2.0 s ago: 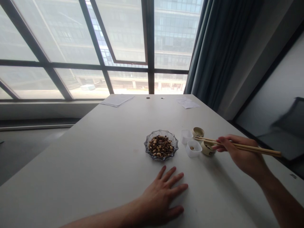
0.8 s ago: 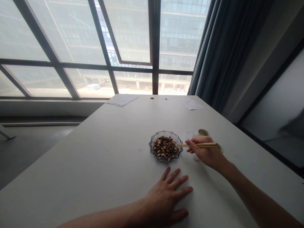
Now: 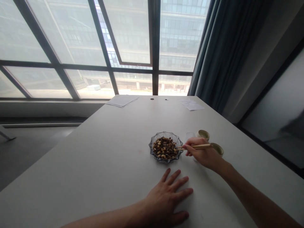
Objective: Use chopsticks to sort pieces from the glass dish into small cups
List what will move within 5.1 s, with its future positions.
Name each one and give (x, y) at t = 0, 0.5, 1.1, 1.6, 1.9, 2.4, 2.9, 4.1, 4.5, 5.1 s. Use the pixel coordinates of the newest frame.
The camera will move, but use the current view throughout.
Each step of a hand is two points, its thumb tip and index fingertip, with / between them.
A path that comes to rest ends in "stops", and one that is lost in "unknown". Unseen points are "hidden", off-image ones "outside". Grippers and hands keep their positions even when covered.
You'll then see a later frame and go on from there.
pair of wooden chopsticks: (194, 147) (193, 148) (194, 149) (195, 150) (201, 149) (193, 147) (194, 149) (207, 150) (263, 158) (246, 153)
small dark seed: hidden hidden hidden hidden hidden hidden hidden (183, 141) (217, 145) hidden
right hand: (181, 145)/(184, 152) (181, 145)/(186, 153) (181, 146)/(184, 153) (185, 144)/(188, 155) (189, 144)/(192, 155) (181, 146)/(184, 153) (183, 146)/(185, 154) (196, 145)/(196, 154) (244, 149)/(241, 151) (228, 147)/(226, 151)

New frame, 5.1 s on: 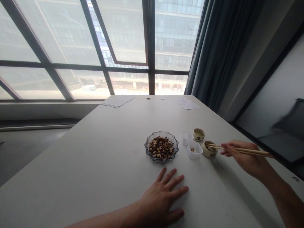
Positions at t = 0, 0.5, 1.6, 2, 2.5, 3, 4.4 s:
pair of wooden chopsticks: (238, 150) (244, 150) (187, 137) (184, 137) (195, 134) (194, 137) (229, 128)
left hand: (182, 218)/(190, 190) (181, 216)/(190, 190) (182, 219)/(189, 191) (182, 219)/(188, 192) (177, 205)/(186, 194) (178, 204)/(185, 193) (178, 216)/(184, 193)
right hand: (222, 145)/(221, 149) (224, 142)/(222, 144) (174, 137)/(177, 144) (173, 136)/(178, 144) (182, 130)/(184, 140) (181, 133)/(184, 144) (208, 126)/(210, 133)

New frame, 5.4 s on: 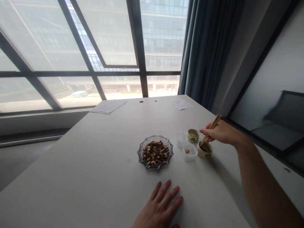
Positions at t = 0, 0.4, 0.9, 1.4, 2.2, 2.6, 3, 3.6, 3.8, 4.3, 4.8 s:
pair of wooden chopsticks: (211, 130) (211, 130) (211, 130) (213, 127) (178, 144) (178, 143) (178, 143) (223, 128) (211, 129) (214, 123) (178, 142)
left hand: (174, 221)/(181, 200) (175, 221)/(182, 200) (174, 223)/(182, 200) (173, 224)/(182, 200) outside/(183, 201) (180, 227)/(183, 200) (178, 227)/(182, 200) (172, 222)/(182, 200) (172, 222)/(181, 200) (173, 222)/(182, 200) (178, 225)/(182, 200)
right hand: (198, 132)/(204, 136) (198, 133)/(205, 136) (198, 132)/(203, 136) (197, 125)/(201, 131) (165, 146)/(170, 151) (165, 144)/(172, 152) (166, 142)/(176, 151) (205, 129)/(213, 134) (197, 130)/(206, 135) (197, 123)/(202, 128) (166, 140)/(173, 148)

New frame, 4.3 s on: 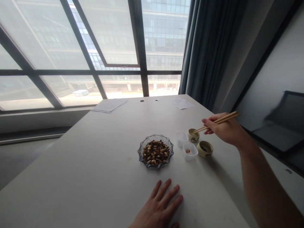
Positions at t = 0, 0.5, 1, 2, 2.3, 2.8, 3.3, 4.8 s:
pair of wooden chopsticks: (215, 123) (179, 141) (177, 141) (204, 130) (229, 126) (213, 129) (199, 131) (177, 146)
small dark seed: hidden hidden hidden (176, 136) (202, 138) hidden hidden hidden
left hand: (172, 221)/(182, 199) (178, 224)/(182, 199) (178, 225)/(182, 199) (177, 224)/(182, 199) (177, 224)/(182, 199) (175, 218)/(181, 199) (178, 222)/(181, 198) (178, 222)/(182, 199)
right hand: (198, 122)/(203, 127) (167, 139)/(173, 147) (165, 141)/(170, 148) (187, 126)/(190, 136) (209, 125)/(211, 130) (200, 131)/(205, 138) (183, 130)/(184, 136) (166, 144)/(175, 153)

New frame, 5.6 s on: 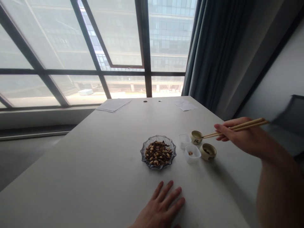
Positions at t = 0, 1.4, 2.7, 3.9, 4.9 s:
pair of wooden chopsticks: (234, 129) (192, 137) (181, 143) (221, 131) (185, 145)
right hand: (213, 126)/(215, 132) (178, 135)/(181, 144) (168, 142)/(176, 151) (206, 131)/(211, 135) (173, 143)/(179, 152)

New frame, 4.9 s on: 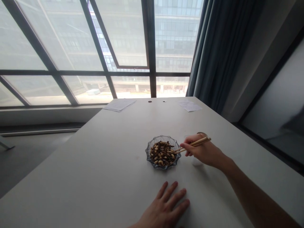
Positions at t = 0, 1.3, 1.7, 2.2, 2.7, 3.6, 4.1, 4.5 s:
pair of wooden chopsticks: (191, 146) (189, 147) (189, 147) (189, 146) (191, 145) (223, 132) (201, 140) (190, 149)
right hand: (179, 144)/(184, 153) (177, 145)/(182, 154) (176, 146)/(186, 155) (175, 146)/(185, 155) (178, 142)/(186, 153) (209, 132)/(215, 136) (186, 139)/(189, 146) (177, 149)/(185, 158)

